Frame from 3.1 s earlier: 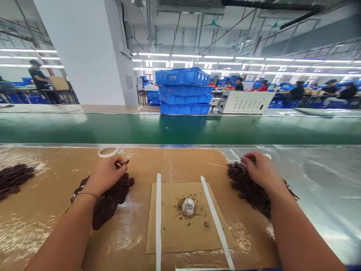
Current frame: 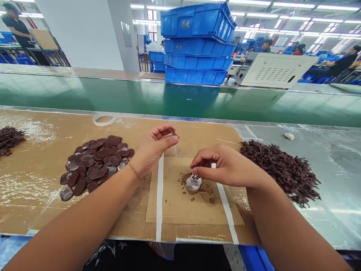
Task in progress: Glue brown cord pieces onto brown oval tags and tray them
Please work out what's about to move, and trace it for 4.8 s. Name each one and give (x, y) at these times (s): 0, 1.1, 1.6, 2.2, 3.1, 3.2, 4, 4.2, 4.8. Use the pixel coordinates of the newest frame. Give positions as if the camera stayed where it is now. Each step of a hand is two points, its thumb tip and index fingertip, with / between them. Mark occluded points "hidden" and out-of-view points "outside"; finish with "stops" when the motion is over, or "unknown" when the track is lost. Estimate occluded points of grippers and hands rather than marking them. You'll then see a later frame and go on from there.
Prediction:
brown oval tag: (174, 133) (172, 134) (184, 138) (198, 150) (195, 151) stops
brown cord piece: (195, 175) (193, 176) (218, 138) (204, 146) (198, 149) (197, 149) stops
left hand: (182, 137)/(173, 128) (179, 138)/(171, 128) (188, 143)/(185, 131) (202, 158)/(202, 142) (201, 155)/(196, 144) stops
right hand: (193, 171)/(194, 175) (192, 178)/(195, 179) (222, 130)/(216, 130) (208, 142)/(203, 144) (197, 146)/(195, 149) (196, 145)/(194, 150) stops

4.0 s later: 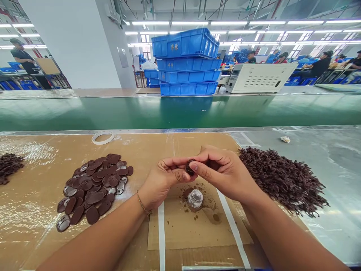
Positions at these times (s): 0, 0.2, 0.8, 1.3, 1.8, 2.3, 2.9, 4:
right hand: (189, 164)/(189, 169) (188, 164)/(188, 169) (189, 163)/(189, 168) (188, 163)/(189, 169) (189, 164)/(189, 170) (187, 163)/(189, 170) (190, 162)/(186, 161) (193, 164)/(193, 163)

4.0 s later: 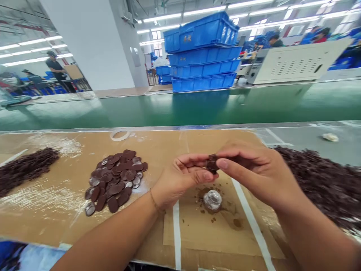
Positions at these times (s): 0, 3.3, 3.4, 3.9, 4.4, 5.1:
right hand: (213, 163)/(212, 162) outside outside unknown

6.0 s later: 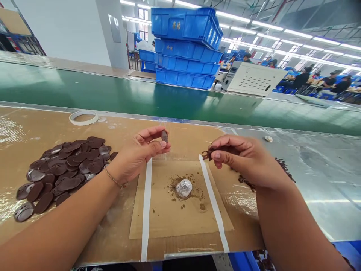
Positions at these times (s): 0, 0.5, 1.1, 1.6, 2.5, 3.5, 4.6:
brown oval tag: (164, 137) (161, 135) (160, 135) (161, 136) (185, 158) (185, 161) (182, 160)
brown cord piece: (208, 155) (183, 180) (183, 181) (191, 163) (194, 155) (188, 157) (185, 157)
left hand: (168, 142)/(166, 130) (165, 141)/(164, 129) (164, 141)/(163, 129) (165, 142)/(165, 129) (188, 169)/(190, 147) (188, 168)/(190, 150) (187, 167)/(189, 151)
right hand: (209, 153)/(209, 151) (181, 180)/(184, 184) (181, 182)/(185, 186) (187, 161)/(191, 161) (197, 151)/(193, 151) (190, 158)/(186, 157) (185, 157)/(187, 164)

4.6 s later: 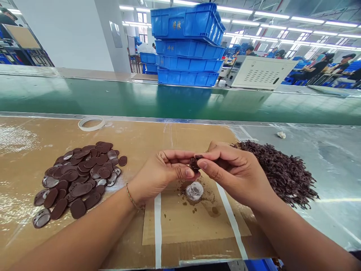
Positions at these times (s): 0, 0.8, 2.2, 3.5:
right hand: (197, 161)/(199, 167) (198, 161)/(201, 167) (197, 161)/(200, 167) (213, 149)/(203, 157)

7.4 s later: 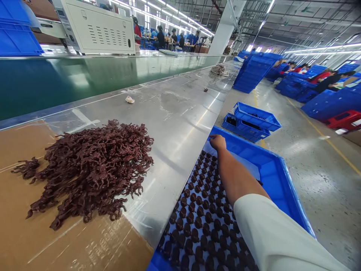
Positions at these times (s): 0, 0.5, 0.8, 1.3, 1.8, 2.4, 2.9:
brown cord piece: (27, 168) (27, 168) (27, 168) outside hidden hidden hidden
right hand: (211, 141)/(210, 137) (236, 116)/(232, 113) (121, 119)/(121, 120) outside/(18, 173) unknown

